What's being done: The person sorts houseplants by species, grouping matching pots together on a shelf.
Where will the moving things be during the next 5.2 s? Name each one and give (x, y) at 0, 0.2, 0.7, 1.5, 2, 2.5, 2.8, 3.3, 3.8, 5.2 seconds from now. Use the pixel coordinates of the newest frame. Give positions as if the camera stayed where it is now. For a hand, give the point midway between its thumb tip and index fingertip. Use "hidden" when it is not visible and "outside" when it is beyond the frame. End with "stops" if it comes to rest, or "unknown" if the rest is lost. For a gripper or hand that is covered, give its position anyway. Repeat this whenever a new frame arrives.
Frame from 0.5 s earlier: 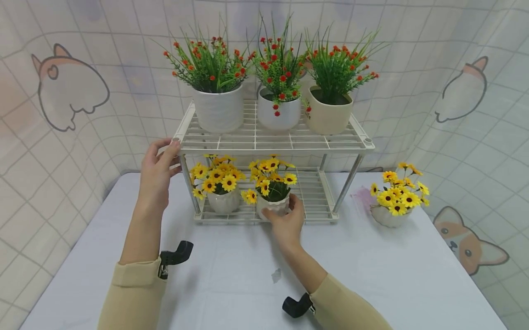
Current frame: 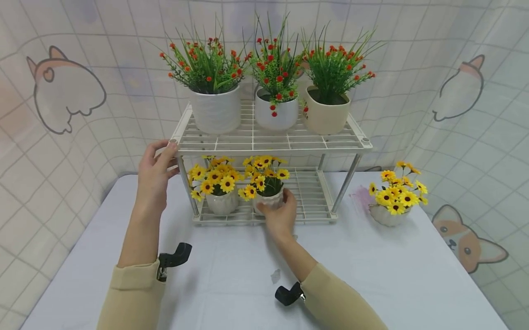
white pot of yellow and orange daisies: (395, 197) (395, 197) (395, 197) (395, 197) (395, 196) (395, 196) (395, 196) (396, 199) (388, 212) (313, 191)
right hand: (271, 194) (272, 195) (285, 209) (373, 214) (389, 208) (390, 204) (391, 204) (391, 208) (382, 218) (313, 199)

